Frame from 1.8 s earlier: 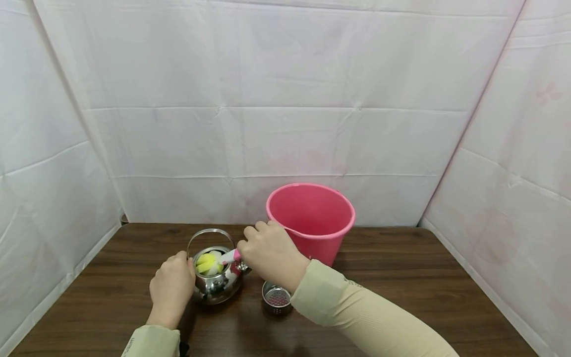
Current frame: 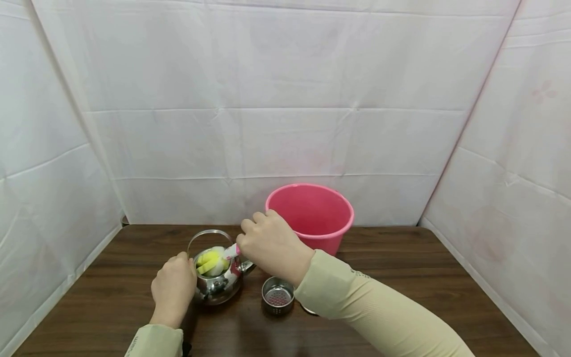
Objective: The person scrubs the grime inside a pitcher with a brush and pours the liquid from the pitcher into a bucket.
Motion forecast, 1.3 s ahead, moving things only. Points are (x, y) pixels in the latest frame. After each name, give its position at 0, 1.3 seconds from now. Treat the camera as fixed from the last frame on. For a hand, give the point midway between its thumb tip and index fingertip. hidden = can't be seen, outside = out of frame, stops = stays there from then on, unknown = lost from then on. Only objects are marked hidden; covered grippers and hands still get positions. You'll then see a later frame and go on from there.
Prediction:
yellow sponge brush with pink handle: (232, 251) (242, 246)
right hand: (256, 239) (270, 238)

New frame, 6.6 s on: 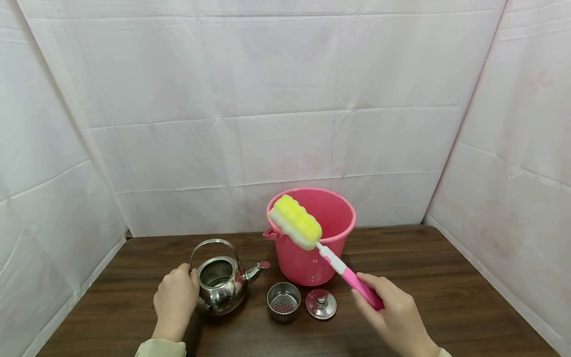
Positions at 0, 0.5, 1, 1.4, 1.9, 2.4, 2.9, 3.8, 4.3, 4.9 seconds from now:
yellow sponge brush with pink handle: (327, 253) (338, 249) (351, 243) (360, 238) (374, 233) (388, 234) (389, 243) (384, 259) (384, 268) (381, 271)
right hand: (357, 282) (365, 280) (375, 274) (382, 271) (393, 265) (403, 265) (404, 270) (399, 280) (399, 285) (397, 287)

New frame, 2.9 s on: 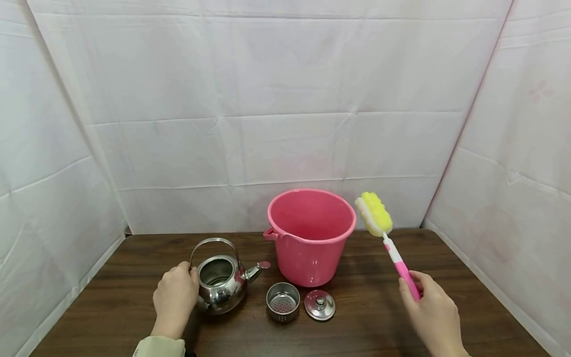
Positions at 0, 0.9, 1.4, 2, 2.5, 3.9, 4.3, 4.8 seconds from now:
yellow sponge brush with pink handle: (389, 245) (383, 262) (383, 270) (381, 273) (379, 279) (380, 292) stops
right hand: (403, 273) (398, 283) (397, 288) (396, 290) (393, 301) (384, 310) (376, 301) (365, 299)

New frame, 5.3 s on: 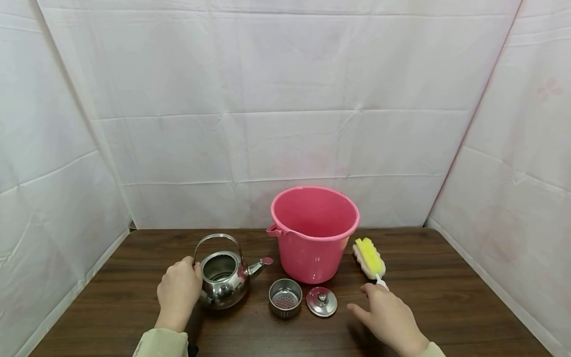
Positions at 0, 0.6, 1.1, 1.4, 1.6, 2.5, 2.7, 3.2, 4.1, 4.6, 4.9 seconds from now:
right hand: (354, 295) (339, 292) (323, 291) (316, 289) (311, 288) (292, 278) (289, 277) (282, 273) (261, 271) (251, 268) (248, 271)

